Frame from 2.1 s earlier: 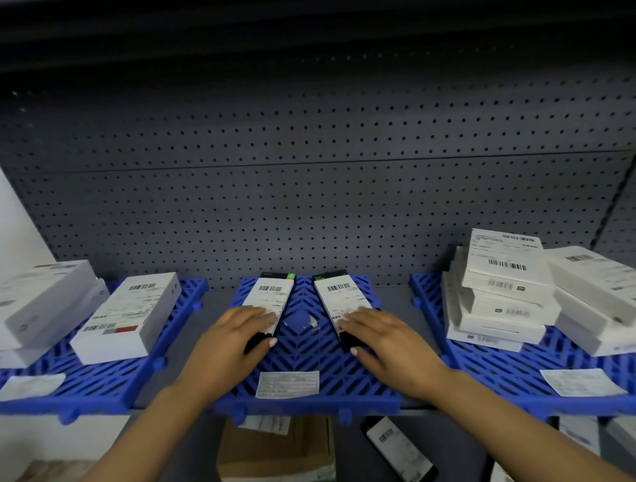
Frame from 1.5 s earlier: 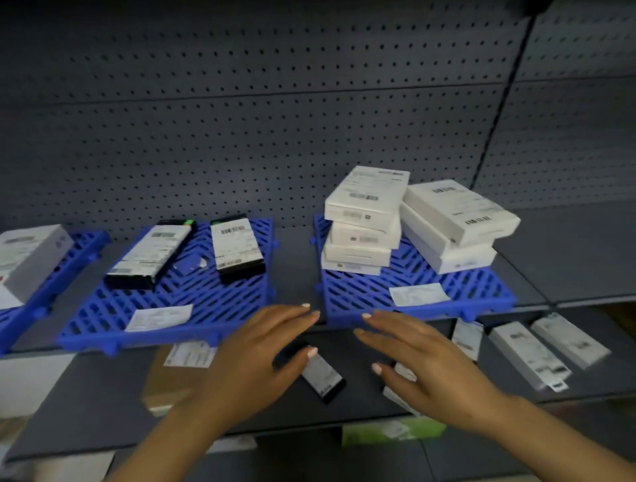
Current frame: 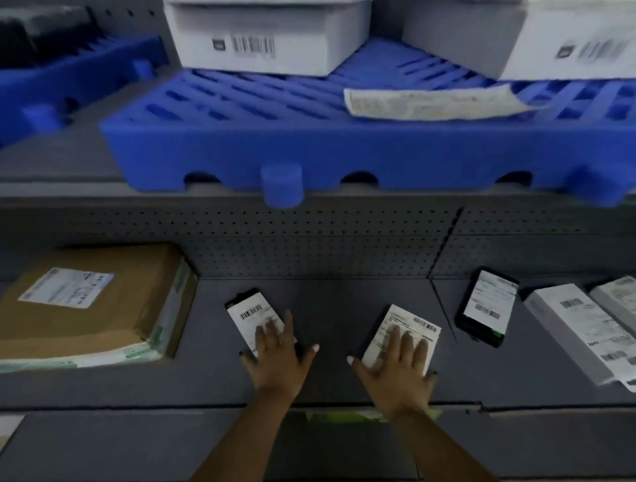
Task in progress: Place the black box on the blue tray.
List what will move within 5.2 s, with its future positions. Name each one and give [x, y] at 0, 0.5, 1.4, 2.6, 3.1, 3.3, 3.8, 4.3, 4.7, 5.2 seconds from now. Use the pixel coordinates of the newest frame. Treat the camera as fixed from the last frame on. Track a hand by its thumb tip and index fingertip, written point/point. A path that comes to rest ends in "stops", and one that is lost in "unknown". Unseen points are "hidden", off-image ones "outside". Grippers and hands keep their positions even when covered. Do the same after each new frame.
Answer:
black box with white label: [258, 323] [261, 335] hidden hidden hidden hidden hidden outside outside hidden
flat white box with barcode label: [401, 343] [410, 355] outside hidden outside outside outside stops
left hand: [316, 343]/[284, 310] [293, 378]/[288, 357] unknown
right hand: [354, 354]/[400, 325] [373, 389]/[394, 338] unknown

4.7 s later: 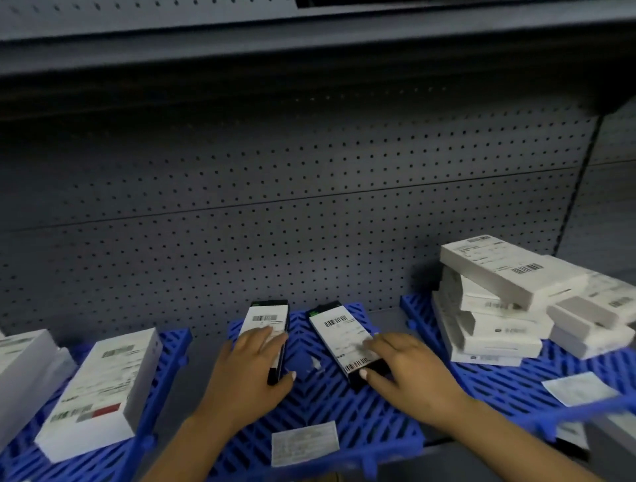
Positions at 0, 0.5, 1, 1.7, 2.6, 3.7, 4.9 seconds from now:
left hand: [296, 369]/[286, 331] [541, 397]/[514, 337] outside outside outside outside outside
right hand: [361, 370]/[357, 337] [600, 434]/[572, 383] outside outside outside outside outside

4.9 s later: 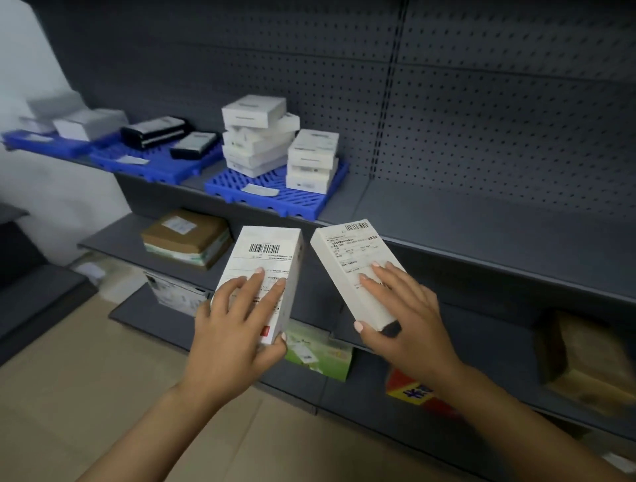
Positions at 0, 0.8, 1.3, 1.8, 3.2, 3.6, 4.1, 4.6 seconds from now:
white box with red mark and hang tab: [258, 281] [204, 132] [205, 116] [168, 109] [59, 100] [76, 104] [70, 106] [70, 106]
flat white box with barcode label: [361, 273] [321, 133] [317, 137] [325, 138] stops
left hand: [281, 338]/[277, 287] [224, 165]/[217, 131] [219, 145]/[215, 110] [165, 139]/[168, 101] [50, 110]/[56, 90] [71, 110]/[77, 92] [39, 97]/[71, 85] [20, 93]/[52, 68]
right hand: [358, 323]/[360, 274] [294, 147]/[305, 123] [288, 139]/[307, 123] [192, 115]/[203, 92] [74, 107]/[75, 82] [85, 102]/[90, 79] [61, 106]/[79, 86] [25, 102]/[58, 78]

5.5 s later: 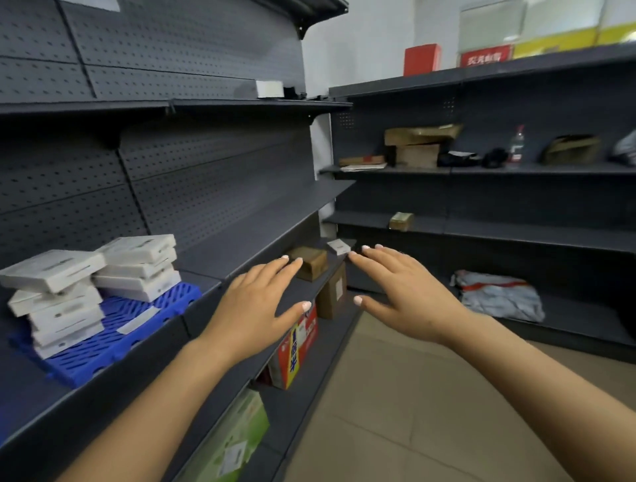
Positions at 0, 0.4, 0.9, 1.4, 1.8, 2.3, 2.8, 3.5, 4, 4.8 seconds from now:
flat white box with barcode label: [339, 246] [339, 246] [339, 246] [339, 246] [339, 246] [339, 246] [339, 246] [339, 246] [339, 244] [358, 202]
left hand: [309, 302]/[300, 254] [335, 245]/[330, 219] [352, 217]/[347, 198] [375, 208]/[369, 193] [370, 214]/[362, 209] [355, 226]/[348, 219] [353, 230]/[346, 233] [346, 246]/[336, 242] [346, 249]/[336, 248] [367, 211]/[358, 205]
right hand: [353, 295]/[348, 246] [378, 238]/[374, 204] [378, 218]/[376, 195] [398, 211]/[394, 195] [391, 215]/[387, 203] [381, 222]/[377, 214] [372, 223]/[366, 219] [354, 244]/[346, 238] [348, 252]/[340, 244] [366, 212]/[360, 199]

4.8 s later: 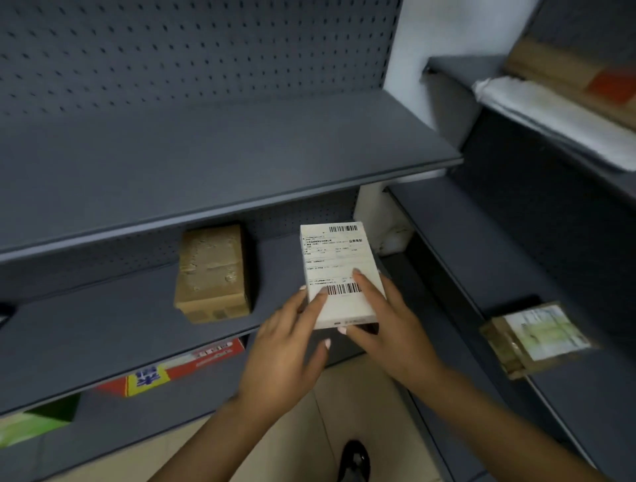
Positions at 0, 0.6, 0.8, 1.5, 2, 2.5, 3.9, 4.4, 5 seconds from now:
flat white box with barcode label: [341, 273] [331, 48] outside hidden hidden hidden [30, 179] outside hidden
left hand: [329, 339]/[323, 287] [306, 178]/outside unknown
right hand: [341, 326]/[356, 269] [330, 204]/outside unknown

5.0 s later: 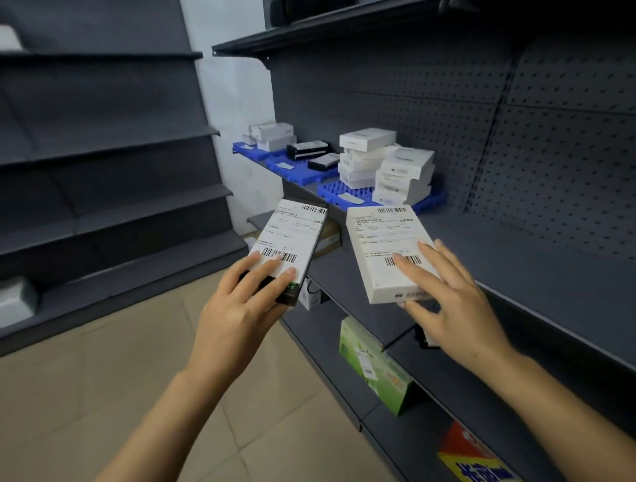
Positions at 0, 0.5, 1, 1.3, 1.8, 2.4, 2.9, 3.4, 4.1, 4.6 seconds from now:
flat white box with barcode label: [394, 252] [405, 179] [412, 157] [412, 163] [416, 157] stops
black box with white label: [287, 248] [316, 174] [316, 136] [316, 134] [310, 130] [277, 146] [295, 143] [319, 151] [324, 150] [324, 150]
left hand: [283, 299]/[286, 270] [313, 204]/[315, 186] [305, 158]/[312, 143] [303, 155]/[311, 140] [300, 149]/[305, 135] [272, 163]/[274, 148] [284, 156]/[289, 145] [310, 166]/[317, 153] [297, 133]/[309, 126] [300, 150]/[317, 141]
right hand: [404, 306]/[398, 254] [404, 201]/[402, 164] [393, 165]/[397, 138] [389, 168]/[396, 143] [348, 151]/[359, 127] [298, 154]/[300, 137] [297, 154]/[303, 142] [312, 154]/[319, 141] [302, 142]/[312, 129] [300, 159]/[320, 144]

